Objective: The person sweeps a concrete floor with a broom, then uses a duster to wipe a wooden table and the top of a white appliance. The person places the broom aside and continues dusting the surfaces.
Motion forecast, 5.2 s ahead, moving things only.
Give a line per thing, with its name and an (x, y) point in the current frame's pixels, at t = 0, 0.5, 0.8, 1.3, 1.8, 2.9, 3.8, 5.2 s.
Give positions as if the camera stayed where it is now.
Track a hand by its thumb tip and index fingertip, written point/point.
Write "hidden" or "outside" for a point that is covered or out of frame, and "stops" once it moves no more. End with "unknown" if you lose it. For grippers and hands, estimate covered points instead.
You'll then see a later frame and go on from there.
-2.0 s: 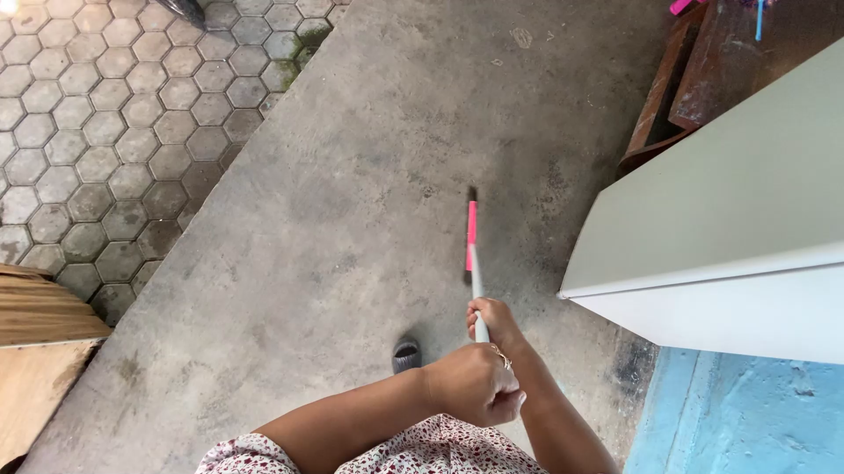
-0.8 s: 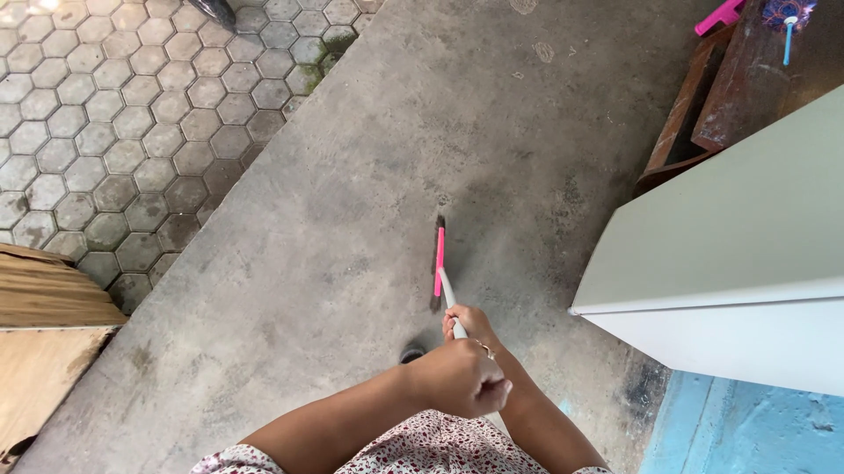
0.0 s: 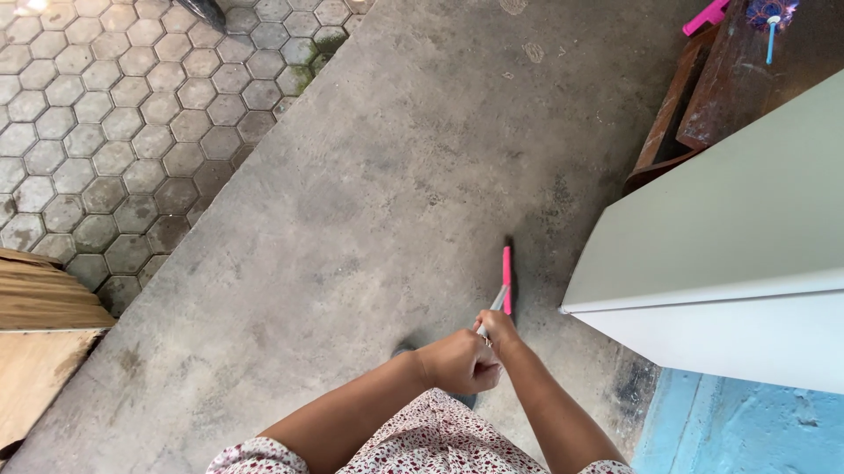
pink broom with grey handle: (502, 294) (435, 285) (436, 267) (527, 275) (469, 275) (543, 254) (505, 201) (538, 198)
left hand: (492, 369)/(470, 375) (493, 361)/(459, 375) (519, 379)/(489, 386) (512, 362)/(491, 361) (475, 352)/(450, 359) (510, 320)/(488, 322) (573, 296)/(542, 301) (577, 286)/(550, 290)
right hand: (480, 321)/(475, 324) (441, 308)/(446, 310) (449, 296)/(451, 304) (499, 299)/(499, 304) (456, 307)/(451, 314) (509, 291)/(506, 291) (505, 245)/(506, 250) (524, 246)/(522, 250)

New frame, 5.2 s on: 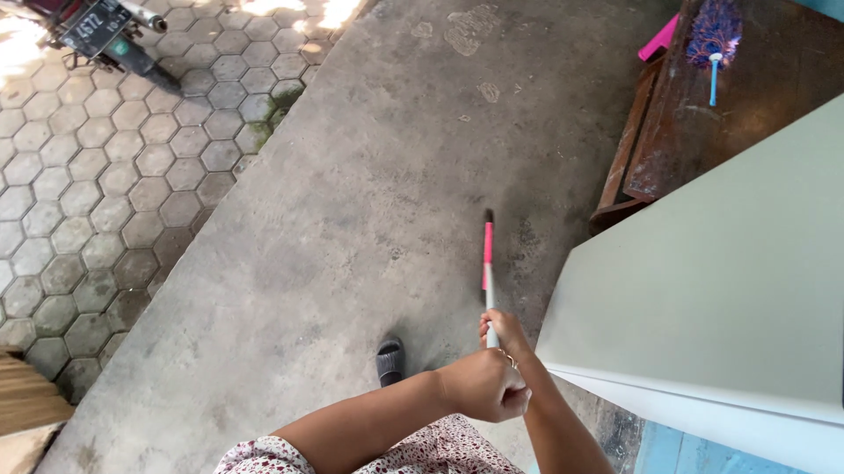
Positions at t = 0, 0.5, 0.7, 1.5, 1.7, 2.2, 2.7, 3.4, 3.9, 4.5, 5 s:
pink broom with grey handle: (488, 276) (489, 288) (459, 281) (492, 232) (505, 238) (439, 218) (468, 194) (478, 213) (449, 181) (526, 208) (440, 185)
left hand: (522, 394)/(494, 400) (468, 362)/(447, 367) (442, 354)/(420, 359) (464, 316)/(442, 319) (471, 299)/(452, 305) (445, 270)/(428, 278) (502, 279)/(477, 284) (477, 269)/(461, 276) (529, 267)/(507, 277) (502, 263)/(482, 264) (476, 231)/(459, 237)
right hand: (484, 315)/(482, 321) (469, 317)/(465, 318) (440, 312)/(437, 319) (475, 278)/(468, 282) (480, 278)/(478, 278) (429, 260)/(426, 270) (469, 243)/(469, 244) (458, 257)/(457, 264) (464, 227)/(465, 231) (498, 245)/(498, 249) (441, 225)/(446, 225)

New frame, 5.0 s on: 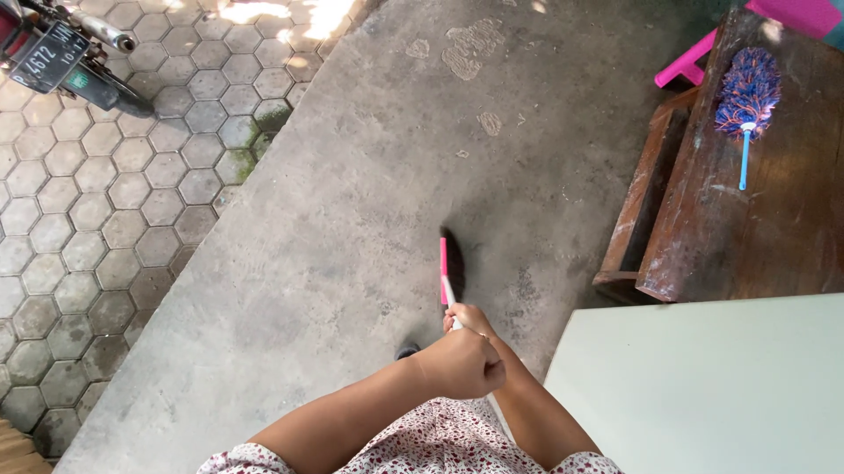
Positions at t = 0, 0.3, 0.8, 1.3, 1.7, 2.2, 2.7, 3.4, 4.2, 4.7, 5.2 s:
pink broom with grey handle: (447, 283) (466, 257) (573, 234) (495, 241) (500, 216) (592, 214) (498, 227) (588, 199) (502, 178) (603, 155) (577, 164)
left hand: (492, 369)/(472, 377) (548, 379)/(516, 386) (568, 320)/(549, 328) (541, 309)/(524, 320) (605, 315)/(579, 324) (587, 292)/(568, 301) (548, 304)/(531, 316) (590, 284)/(570, 289) (585, 255)/(562, 261) (613, 229)/(593, 234) (592, 198)/(577, 209)
right hand: (447, 314)/(453, 315) (476, 297)/(478, 299) (544, 279)/(543, 278) (485, 283)/(485, 293) (511, 259)/(512, 261) (557, 258)/(557, 259) (485, 273)/(493, 279) (557, 245)/(557, 246) (502, 220)/(505, 222) (572, 211)/(574, 213) (539, 216)/(545, 214)

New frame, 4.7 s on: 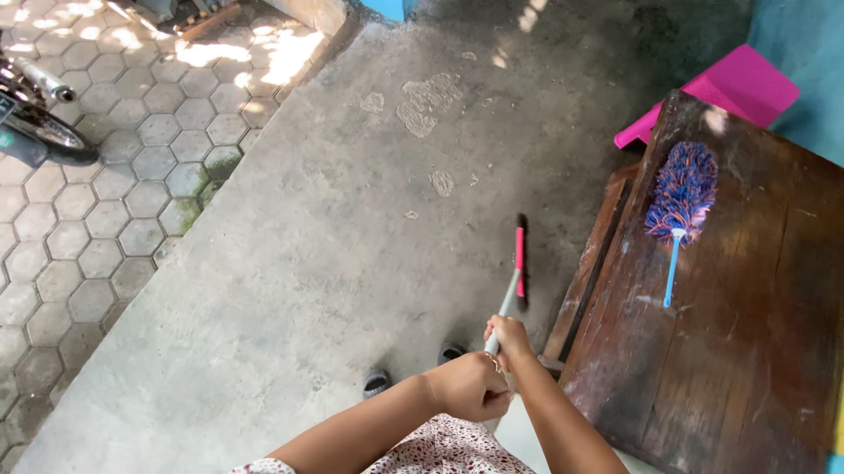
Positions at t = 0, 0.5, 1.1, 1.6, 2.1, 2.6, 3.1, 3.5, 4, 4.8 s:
pink broom with grey handle: (514, 282) (494, 281) (471, 258) (550, 261) (468, 267) (506, 232) (537, 248) (485, 236) (557, 207) (500, 225)
left hand: (501, 394)/(478, 399) (486, 349)/(467, 363) (541, 353)/(519, 362) (538, 333)/(521, 341) (499, 347)/(480, 360) (577, 341)/(551, 350) (534, 320)/(515, 325) (529, 320)/(510, 327) (598, 310)/(576, 317) (581, 292)/(564, 299)
right hand: (492, 325)/(493, 328) (464, 318)/(470, 318) (471, 295)/(478, 299) (521, 297)/(519, 298) (454, 311)/(459, 317) (502, 281)/(506, 284) (507, 288)/(507, 289) (478, 279)/(483, 283) (543, 258)/(540, 259) (495, 264)/(504, 268)

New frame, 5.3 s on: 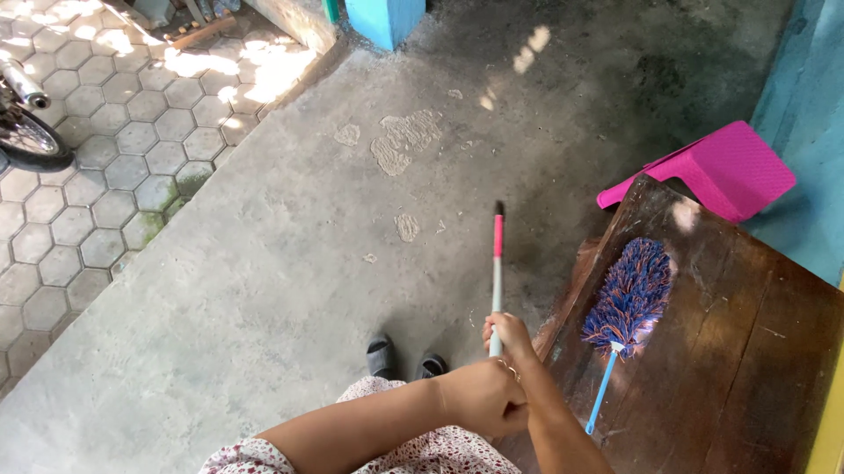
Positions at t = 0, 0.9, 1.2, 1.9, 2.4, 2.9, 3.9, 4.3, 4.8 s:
pink broom with grey handle: (497, 274) (443, 241) (528, 199) (606, 224) (606, 172) (652, 117) outside outside outside
blue and orange fluffy duster: (628, 311) (628, 311) (628, 311) (671, 301) (681, 282) (704, 270) (734, 193) (834, 263) (808, 263)
left hand: (519, 411)/(497, 411) (456, 334)/(437, 341) (491, 294)/(484, 296) (545, 256)/(541, 248) (553, 213)/(554, 210) (588, 151)/(589, 152) (761, 102)/(762, 102) (822, 147)/(824, 148) outside
right hand: (487, 319)/(490, 321) (436, 290)/(434, 305) (542, 340)/(544, 347) (589, 387)/(593, 387) (575, 353)/(578, 353) (592, 339)/(591, 342) (612, 291)/(610, 290) (669, 339)/(660, 340) (645, 323)/(631, 323)

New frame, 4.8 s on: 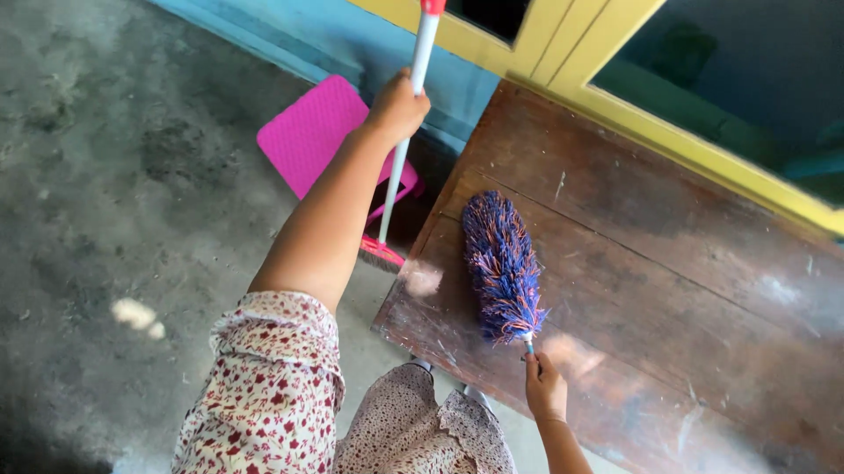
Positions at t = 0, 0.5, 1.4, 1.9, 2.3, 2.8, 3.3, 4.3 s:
pink broom with grey handle: (405, 132) (414, 126) (440, 132) (394, 140) (386, 164) stops
blue and orange fluffy duster: (505, 273) (546, 242) (603, 251) (580, 247) (506, 231) (513, 207) (519, 183) (468, 202)
left hand: (421, 95)/(417, 88) (427, 96)/(422, 89) (458, 84)/(434, 48) (415, 87)/(385, 47) (451, 264)/(442, 226) (491, 308)/(445, 251) stops
right hand: (530, 355)/(526, 363) (552, 335)/(548, 346) (579, 349)/(571, 343) (564, 347)/(557, 343) (506, 328)/(506, 319) (527, 294)/(528, 289) (532, 272)/(539, 248) (512, 268)/(517, 248)

